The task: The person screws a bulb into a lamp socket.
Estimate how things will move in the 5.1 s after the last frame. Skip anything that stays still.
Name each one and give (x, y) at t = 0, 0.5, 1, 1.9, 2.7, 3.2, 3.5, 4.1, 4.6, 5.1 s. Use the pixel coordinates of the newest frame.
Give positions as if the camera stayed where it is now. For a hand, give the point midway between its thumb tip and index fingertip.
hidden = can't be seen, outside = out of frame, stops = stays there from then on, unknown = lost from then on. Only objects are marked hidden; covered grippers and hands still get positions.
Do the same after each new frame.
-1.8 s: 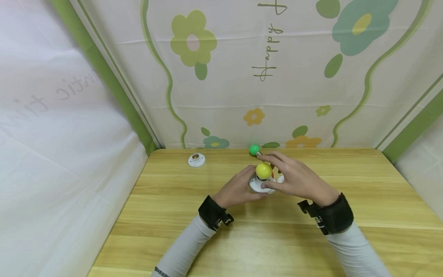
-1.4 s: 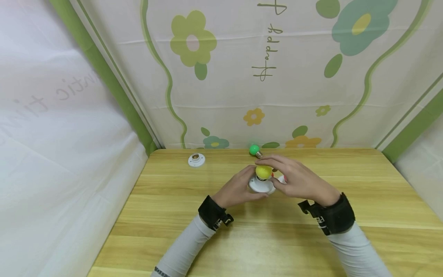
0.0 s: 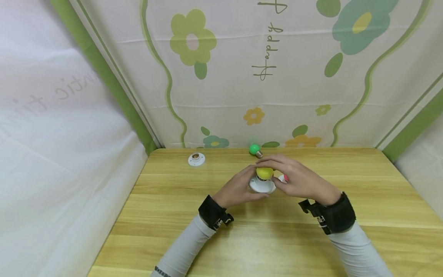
yellow bulb: (265, 173) (265, 172) (265, 172) (265, 175) (266, 175) (264, 171) (263, 170) (252, 166) (248, 165) (246, 171)
white lamp socket: (262, 185) (262, 186) (261, 186) (262, 187) (262, 188) (261, 185) (260, 183) (251, 177) (246, 177) (246, 181)
left hand: (268, 182) (268, 183) (268, 185) (268, 182) (268, 187) (268, 184) (267, 183) (256, 175) (251, 175) (248, 180)

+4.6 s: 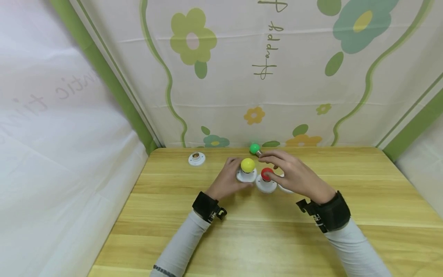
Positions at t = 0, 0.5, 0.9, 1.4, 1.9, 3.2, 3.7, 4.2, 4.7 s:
yellow bulb: (248, 165) (246, 170) (245, 172) stops
left hand: (251, 174) (248, 179) (247, 182) (247, 183) (247, 181) (216, 158) (203, 154) (200, 155) (200, 157)
right hand: (263, 169) (264, 170) (264, 172) (264, 173) (266, 172) (257, 144) (256, 146) (254, 148) (254, 150)

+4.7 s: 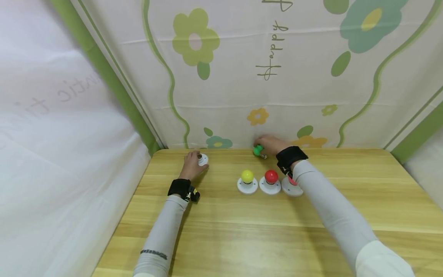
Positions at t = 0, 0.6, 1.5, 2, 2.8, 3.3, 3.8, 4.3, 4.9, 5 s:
green bulb: (258, 150) (260, 152) (262, 147) (267, 146) (269, 147) (270, 147) (274, 148) (279, 148) (275, 156) (273, 156)
white lamp socket: (202, 159) (203, 160) (207, 159) (215, 159) (230, 156) (243, 159) (256, 165) (266, 169) (272, 174) (272, 173)
left hand: (203, 159) (202, 161) (207, 160) (216, 159) (232, 157) (245, 160) (257, 166) (266, 169) (274, 170) (274, 170)
right hand: (258, 151) (259, 152) (260, 147) (265, 147) (264, 148) (266, 150) (271, 150) (275, 149) (271, 156) (270, 157)

